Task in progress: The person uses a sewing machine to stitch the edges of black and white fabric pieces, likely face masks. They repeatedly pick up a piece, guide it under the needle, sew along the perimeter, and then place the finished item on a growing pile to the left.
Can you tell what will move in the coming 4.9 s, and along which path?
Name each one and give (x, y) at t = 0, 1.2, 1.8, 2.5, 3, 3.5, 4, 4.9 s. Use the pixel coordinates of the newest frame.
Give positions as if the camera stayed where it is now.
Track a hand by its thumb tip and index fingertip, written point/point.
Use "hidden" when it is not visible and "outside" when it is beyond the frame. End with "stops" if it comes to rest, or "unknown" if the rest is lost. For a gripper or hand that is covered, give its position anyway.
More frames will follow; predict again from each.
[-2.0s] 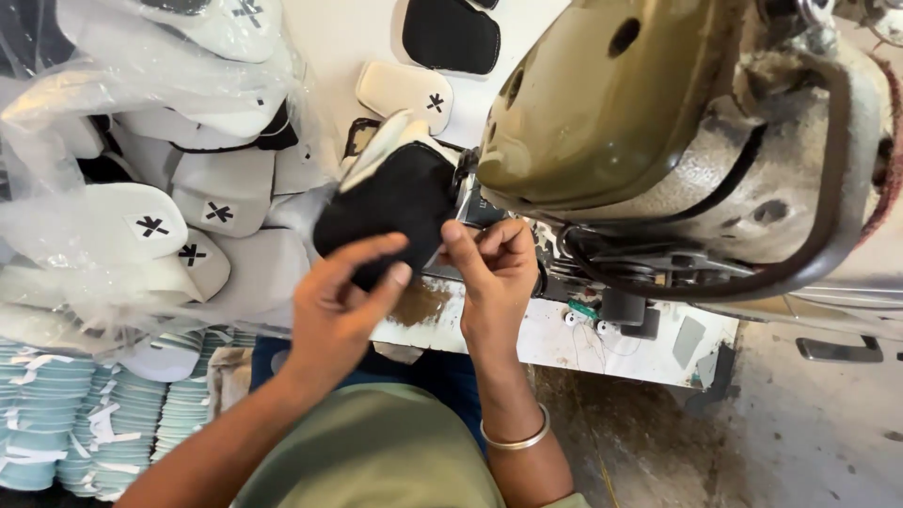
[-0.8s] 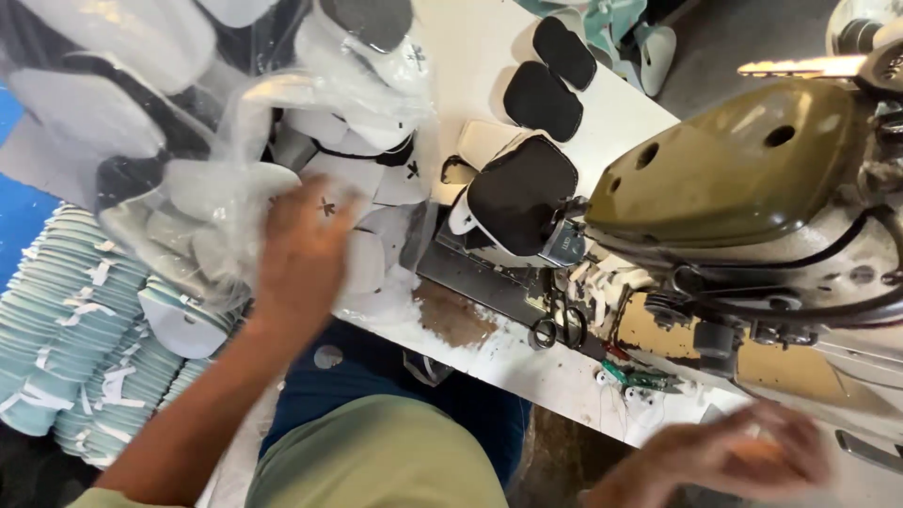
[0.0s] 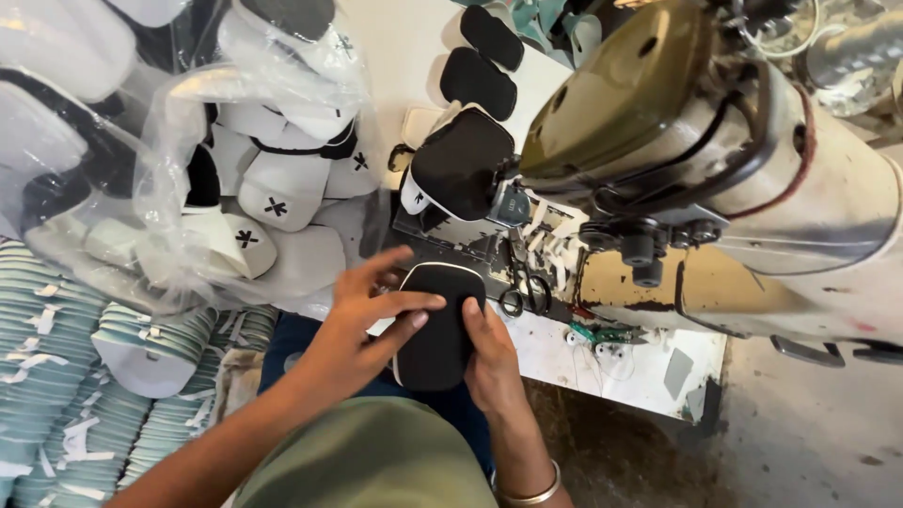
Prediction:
black and white padded fabric piece: (437, 326) (458, 287) (477, 200) (484, 190) (463, 161) (465, 179) (457, 215) (486, 158)
left hand: (415, 316)/(433, 293) (465, 348)/(481, 283) (479, 256)/(492, 190) (480, 226)/(510, 165) (484, 231)/(481, 165) (441, 201)/(434, 167) (457, 269)/(454, 244) (482, 208)/(487, 179)
right hand: (476, 301)/(446, 285) (494, 290)/(491, 273) (493, 243)/(520, 242) (499, 234)/(522, 250) (505, 227)/(522, 245) (503, 227)/(528, 252) (494, 233)/(521, 252) (712, 329)/(724, 350)

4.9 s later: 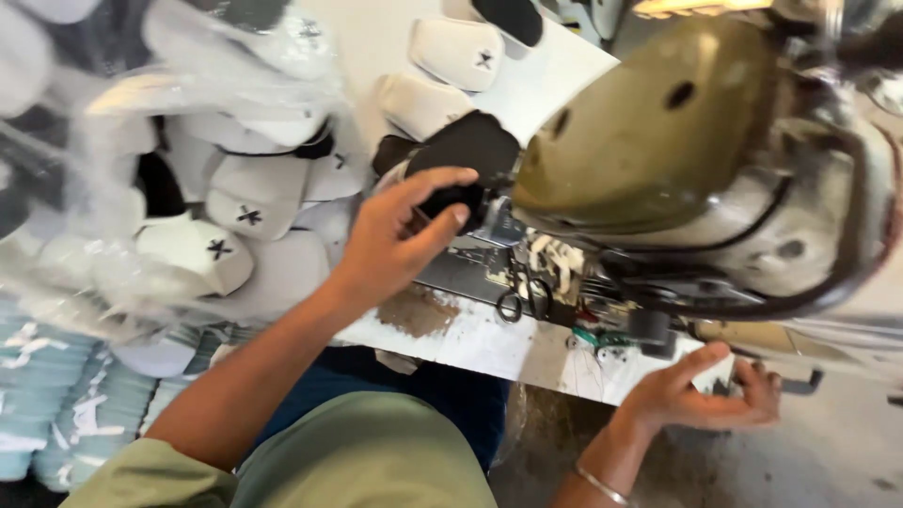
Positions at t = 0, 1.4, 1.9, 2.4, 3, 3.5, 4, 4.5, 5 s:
black and white padded fabric piece: (257, 196) (382, 304) (381, 297) (367, 292) (367, 301) (381, 322) (419, 310) (434, 231) (436, 200)
left hand: (462, 217)/(469, 180) (346, 326)/(363, 286) (358, 328)/(376, 294) (367, 343)/(367, 297) (367, 362)/(380, 317) (376, 391)/(396, 346) (435, 372)/(452, 316) (455, 278)/(467, 203) (447, 252)/(475, 180)
right hand: (728, 346)/(741, 369) (399, 362)/(418, 310) (404, 363)/(408, 361) (429, 388)/(426, 393) (413, 371)/(419, 351) (477, 329)/(480, 296) (470, 309)/(467, 294) (488, 242)/(521, 253) (474, 252)/(504, 263)

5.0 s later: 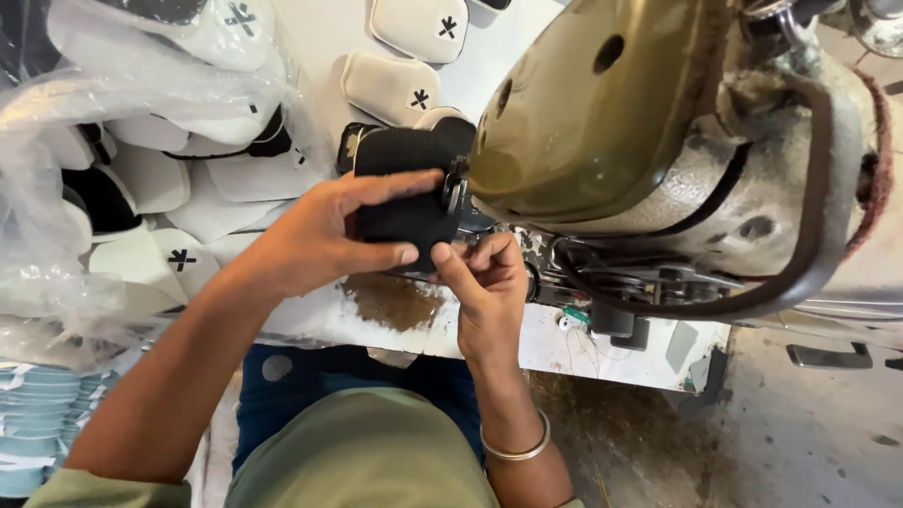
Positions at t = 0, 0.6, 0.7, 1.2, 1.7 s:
black and white padded fabric piece: (405, 196) (399, 163) (392, 159) (372, 182) (391, 223)
left hand: (409, 259)/(432, 177) (418, 219)/(436, 142) (420, 218)/(425, 138) (360, 212)/(345, 174) (401, 277)/(396, 251)
right hand: (443, 252)/(477, 261) (455, 222)/(480, 248) stops

